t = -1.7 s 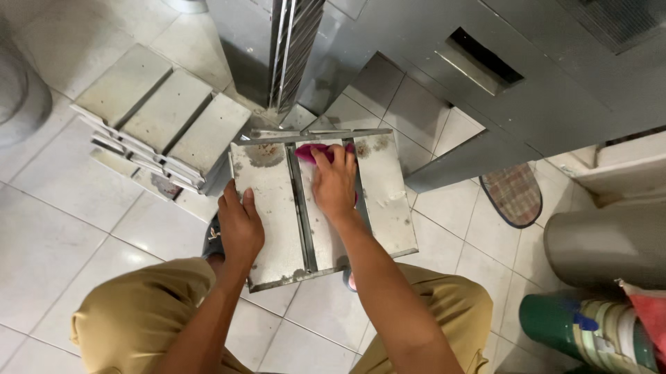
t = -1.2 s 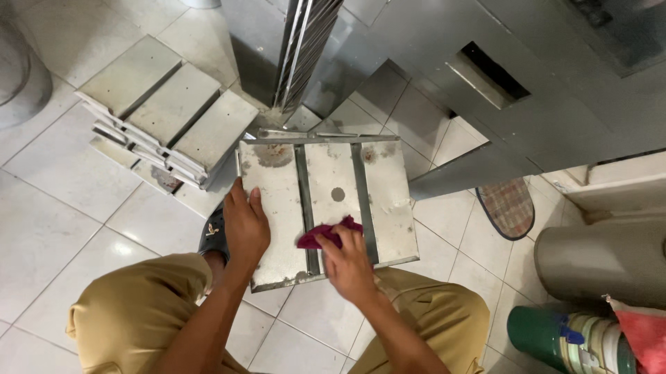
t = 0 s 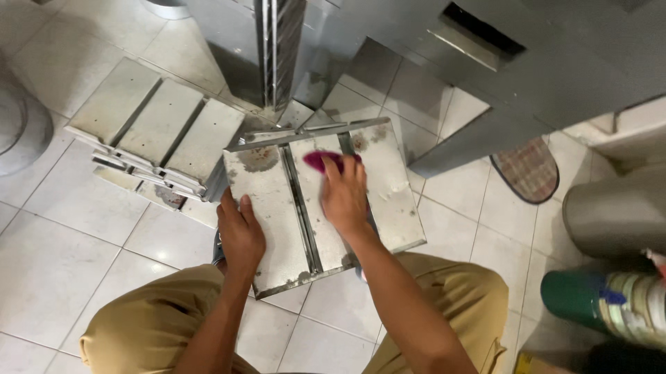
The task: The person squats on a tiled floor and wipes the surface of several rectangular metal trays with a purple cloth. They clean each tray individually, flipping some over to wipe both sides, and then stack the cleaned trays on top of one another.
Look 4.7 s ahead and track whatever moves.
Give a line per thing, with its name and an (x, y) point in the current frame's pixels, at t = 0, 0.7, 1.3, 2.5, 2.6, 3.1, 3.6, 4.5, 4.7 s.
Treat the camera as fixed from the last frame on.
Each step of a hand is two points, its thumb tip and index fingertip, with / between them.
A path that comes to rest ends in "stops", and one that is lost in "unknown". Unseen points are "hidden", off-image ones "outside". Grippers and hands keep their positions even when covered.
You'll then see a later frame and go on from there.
purple cloth: (329, 161) (344, 212) (320, 136) (301, 153) (320, 142) (328, 137) (306, 186) (330, 210) (333, 152)
right hand: (329, 176)/(323, 159) (342, 226)/(337, 211) (318, 149)/(312, 136) (300, 173)/(290, 154) (317, 159)/(310, 139) (328, 155)/(327, 137) (304, 206)/(289, 187) (325, 229)/(321, 205) (330, 170)/(327, 151)

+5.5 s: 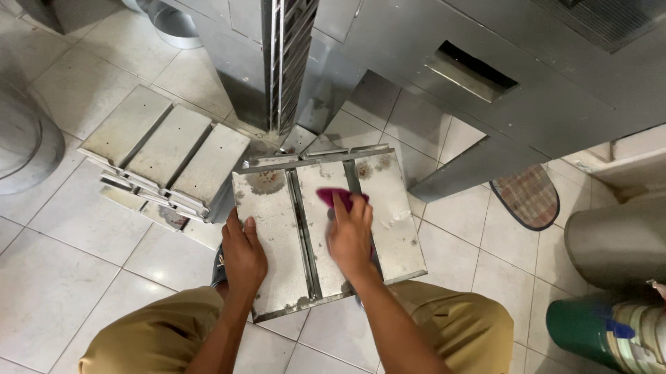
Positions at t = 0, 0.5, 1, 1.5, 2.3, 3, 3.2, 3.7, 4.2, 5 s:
purple cloth: (340, 198) (324, 173) (333, 192) (331, 232) (330, 229) (317, 180) (315, 207) (330, 161) (326, 169) (364, 233)
left hand: (248, 221)/(236, 211) (244, 219)/(234, 205) (247, 220)/(235, 206) (244, 220)/(232, 206) (244, 221)/(233, 206) (245, 220)/(233, 207) (246, 218)/(234, 205) (245, 218)/(234, 205) (246, 219)/(234, 205) (268, 230)/(259, 211)
right hand: (338, 218)/(335, 195) (322, 194)/(315, 172) (331, 212)/(325, 190) (328, 257)/(317, 232) (327, 251)/(316, 227) (311, 201)/(305, 177) (317, 225)/(302, 208) (324, 180)/(321, 159) (321, 188)/(315, 169) (365, 219)/(367, 206)

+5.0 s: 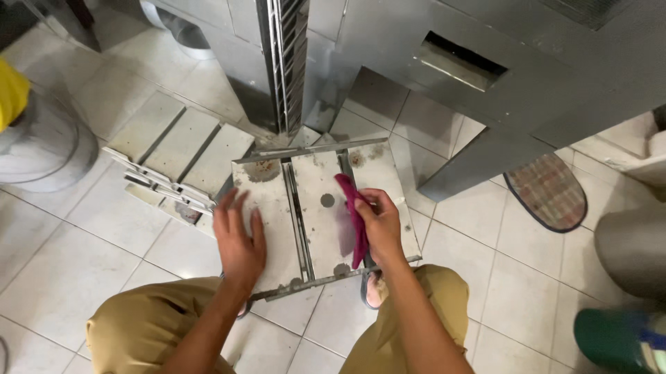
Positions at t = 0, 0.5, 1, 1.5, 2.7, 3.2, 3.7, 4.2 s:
purple cloth: (355, 216) (320, 237) (305, 225) (297, 198) (290, 221) (286, 290) (275, 216) (274, 213)
left hand: (257, 209)/(248, 191) (283, 226)/(290, 217) (308, 258)/(311, 238) (295, 225)/(297, 209) (303, 232)/(299, 210) (318, 278)/(305, 271) (292, 199)/(280, 198) (293, 202)/(280, 194)
right hand: (354, 202)/(358, 190) (374, 197)/(364, 190) (376, 209)/(390, 193) (362, 214)/(385, 191) stops

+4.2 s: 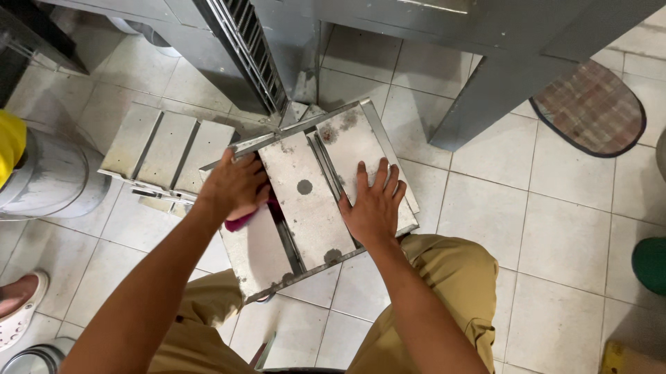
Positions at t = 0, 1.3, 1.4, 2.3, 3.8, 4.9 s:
purple cloth: (250, 211) (255, 183) (256, 190) (254, 186) (259, 165) (235, 202)
left hand: (268, 195)/(256, 188) (267, 198)/(259, 195) (263, 205)/(258, 204) (264, 198)/(260, 188) (291, 161)/(266, 149) (259, 226)/(241, 205)

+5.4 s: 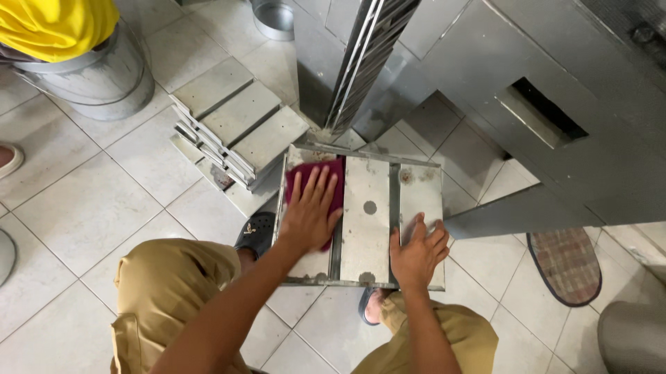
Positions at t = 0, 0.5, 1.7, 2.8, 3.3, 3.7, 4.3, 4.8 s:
purple cloth: (314, 187) (314, 179) (315, 224) (316, 224) (314, 190) (344, 233) (377, 209) (365, 175)
left hand: (343, 209)/(335, 177) (340, 193)/(322, 162) (343, 255)/(324, 216) (332, 249)/(330, 216) (325, 210)/(322, 183) (354, 231)/(358, 216) (304, 210)/(279, 184) (314, 225)/(291, 194)
right hand: (395, 232)/(421, 217) (395, 235)/(422, 218) (396, 233)/(423, 217) (398, 227)/(418, 211) (404, 222)/(422, 207) (409, 221)/(424, 208) (380, 202)/(382, 184) (352, 187)/(349, 165)

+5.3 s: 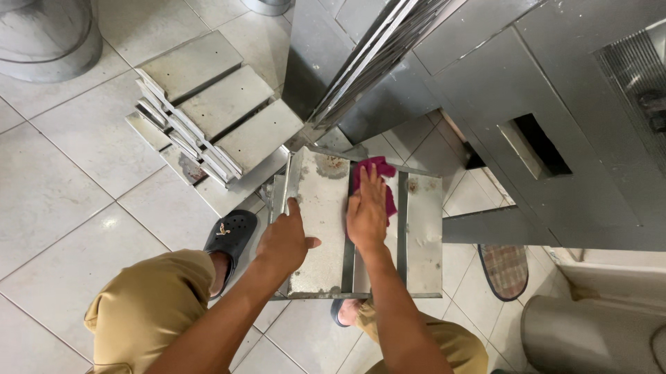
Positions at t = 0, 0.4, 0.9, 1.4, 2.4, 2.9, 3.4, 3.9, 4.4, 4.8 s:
purple cloth: (375, 184) (359, 177) (355, 177) (339, 189) (326, 179) (332, 167) (329, 206) (337, 172) (322, 218) (322, 220)
left hand: (315, 239)/(289, 204) (315, 240)/(287, 204) (314, 239)/(288, 203) (307, 240)/(288, 204) (310, 242)/(289, 203) (313, 240)/(289, 204) (293, 220)/(290, 213) (299, 219)/(295, 214) (293, 200)/(289, 196) (345, 263)/(321, 222)
right hand: (359, 195)/(362, 168) (342, 191)/(343, 162) (335, 194)/(336, 166) (306, 212)/(316, 182) (298, 205)/(299, 176) (300, 190)/(313, 161) (300, 234)/(310, 206) (308, 194)/(319, 169) (293, 241)/(301, 211) (370, 213)/(384, 188)

